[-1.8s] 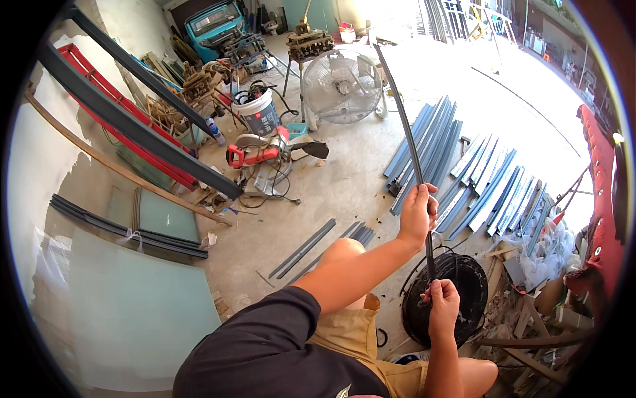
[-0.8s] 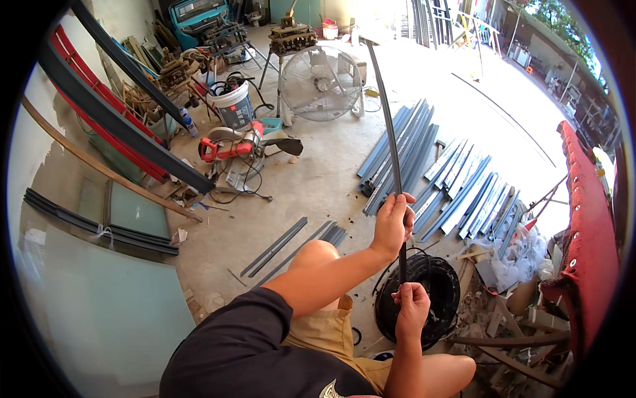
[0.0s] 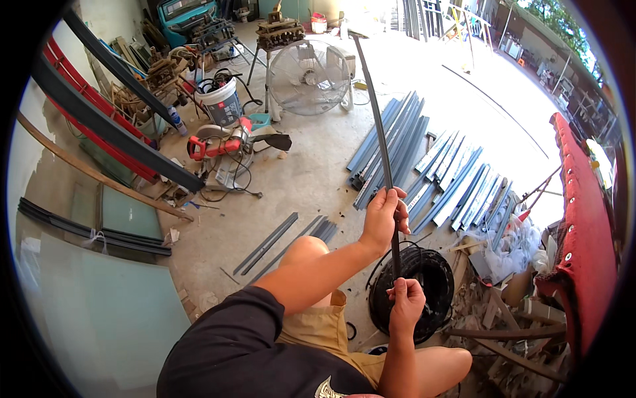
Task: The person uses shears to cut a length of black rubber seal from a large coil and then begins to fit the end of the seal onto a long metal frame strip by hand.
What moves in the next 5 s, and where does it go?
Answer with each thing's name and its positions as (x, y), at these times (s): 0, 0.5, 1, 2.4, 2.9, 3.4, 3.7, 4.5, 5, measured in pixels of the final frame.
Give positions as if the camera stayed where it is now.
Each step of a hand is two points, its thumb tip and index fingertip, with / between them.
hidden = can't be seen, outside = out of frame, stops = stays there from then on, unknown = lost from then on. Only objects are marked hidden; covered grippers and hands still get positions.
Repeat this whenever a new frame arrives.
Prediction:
long dark metal frame strip: (386, 161) (392, 159) (389, 157) (396, 156) (398, 157) (420, 166) (430, 170) (431, 191) (441, 199)
left hand: (392, 188)/(404, 196) (397, 194)/(408, 201) (395, 190)/(405, 197) (398, 194)/(410, 201) (400, 196)/(412, 203) (410, 205)/(420, 215) (415, 210)/(423, 220) (419, 215)/(427, 227) (424, 222)/(429, 234)
right hand: (402, 277)/(397, 284) (396, 274)/(394, 280) (398, 278)/(396, 283) (400, 269)/(396, 274) (400, 269)/(397, 275) (408, 260)/(406, 263) (413, 260)/(411, 263) (430, 247)/(429, 248) (440, 223)/(443, 224)

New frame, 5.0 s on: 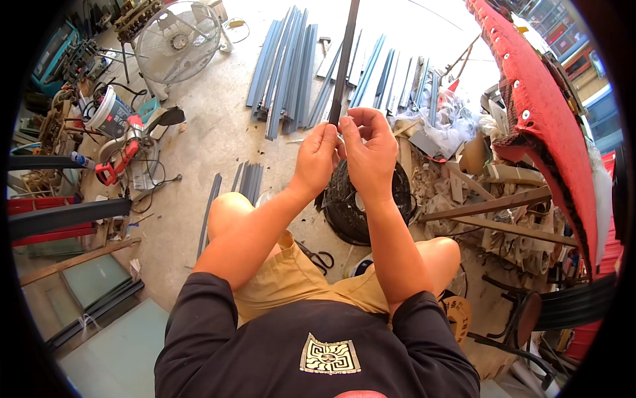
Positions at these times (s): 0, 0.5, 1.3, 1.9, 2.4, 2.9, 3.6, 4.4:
long dark metal frame strip: (339, 92) (301, 83) (316, 71) (328, 70) (335, 69) (353, 67) (289, 78) (280, 76)
black rubber seal strip: (319, 204) (316, 196) (323, 185) (325, 185) (326, 183) (329, 182) (324, 196) (322, 192)
left hand: (331, 124)/(343, 134) (304, 109)/(322, 115) (314, 116)/(333, 121) (320, 119)/(339, 126) (323, 117)/(344, 123) (334, 120)/(352, 122) (287, 99)/(306, 92) (279, 95)/(299, 88)
right hand: (347, 118)/(352, 117) (324, 173)/(331, 173) (325, 176)/(331, 181) (327, 178)/(330, 184) (330, 177)/(332, 182) (332, 176)/(335, 180) (330, 199)/(325, 203) (320, 195)/(317, 191)

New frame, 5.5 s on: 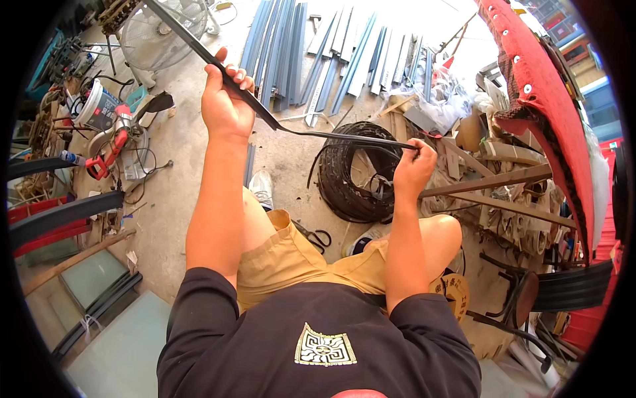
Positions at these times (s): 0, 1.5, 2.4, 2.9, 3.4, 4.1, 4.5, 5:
long dark metal frame strip: (204, 54) (217, 71) (118, 79) (37, 110) (62, 92) (224, 60) (216, 101) (214, 104)
black rubber seal strip: (348, 137) hidden (295, 133) (276, 122) (268, 166) (308, 167) (298, 193) (306, 200)
left hand: (205, 63)/(224, 48) (205, 62)/(227, 47) (123, 78)/(133, 68) unknown

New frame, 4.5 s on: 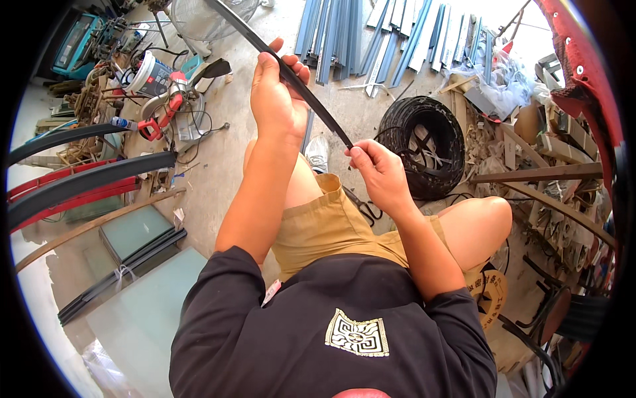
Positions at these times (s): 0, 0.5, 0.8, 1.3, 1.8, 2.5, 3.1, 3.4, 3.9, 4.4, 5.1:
long dark metal frame strip: (273, 58) (271, 63) (283, 64) (266, 45) (283, 47) (271, 49) (265, 59) (265, 59) (277, 58) (286, 51) (275, 49)
black rubber seal strip: (353, 152) (360, 163) (360, 159) (366, 170) (364, 162) (358, 160) (355, 165) (352, 165) (345, 159) (344, 158) (352, 157)
left hand: (262, 51)/(281, 40) (283, 79)/(295, 70) (300, 86)/(311, 76) (301, 87)/(302, 75) (310, 86)/(313, 74) (295, 82)/(296, 69) (286, 87)/(286, 74) (283, 88)/(282, 75) (290, 87)/(290, 74) (304, 89)/(304, 76) (296, 85)/(298, 71)
right hand: (352, 149)/(351, 150) (362, 163)/(363, 166) (364, 155)/(361, 164) (367, 168)/(366, 178) (366, 158)/(362, 173) (360, 156)/(356, 169) (357, 163)/(355, 173) (354, 163)/(352, 169) (348, 157)/(346, 164) (347, 154)/(346, 162) (354, 154)/(349, 162)

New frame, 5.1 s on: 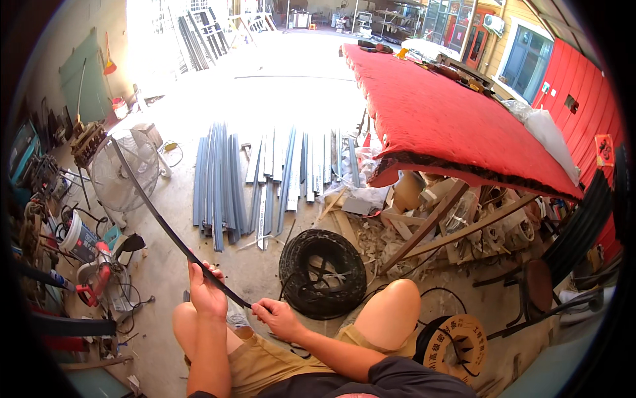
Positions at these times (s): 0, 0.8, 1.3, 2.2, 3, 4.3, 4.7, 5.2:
long dark metal frame strip: (171, 234) (187, 241) (198, 255) (214, 246) (230, 221) (249, 195) (245, 224) (245, 233)
black rubber seal strip: (254, 307) (255, 308) (255, 308) (258, 316) (263, 325) (270, 324) (276, 334) (278, 337)
left hand: (193, 262)/(191, 249) (201, 261)/(200, 247) (196, 259)/(194, 246) (217, 260)/(217, 245) (240, 267)/(242, 252) (261, 278)/(264, 264) (256, 278)/(264, 266) (255, 281)/(263, 269)
right hand: (254, 305)/(254, 312) (255, 303)/(255, 312) (255, 304)/(257, 309) (246, 274)/(250, 273) (245, 261)/(250, 265) (250, 207)/(254, 212) (251, 250)/(255, 252) (250, 264)/(257, 255)

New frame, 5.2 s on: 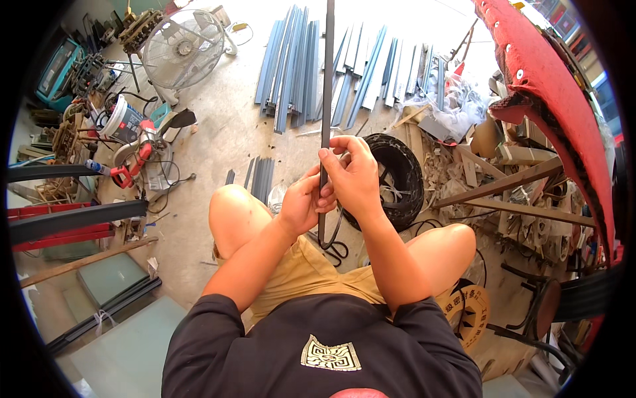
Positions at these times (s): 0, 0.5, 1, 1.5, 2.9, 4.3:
long dark metal frame strip: (327, 114) (333, 123) (326, 128) (277, 135) (155, 80) (318, 95)
black rubber seal strip: (327, 244) (326, 242) (322, 236) (334, 211) (292, 198) hidden
left hand: (322, 173)/(335, 161) (321, 165)/(337, 164) (320, 168)/(332, 155) (295, 157)/(282, 129) (169, 87)/(166, 71) (286, 124)/(286, 111)
right hand: (325, 151)/(334, 143) (327, 150)/(333, 147) (334, 153)/(328, 150) (333, 211)/(323, 209) (361, 219)/(359, 224) (415, 141)/(406, 140)

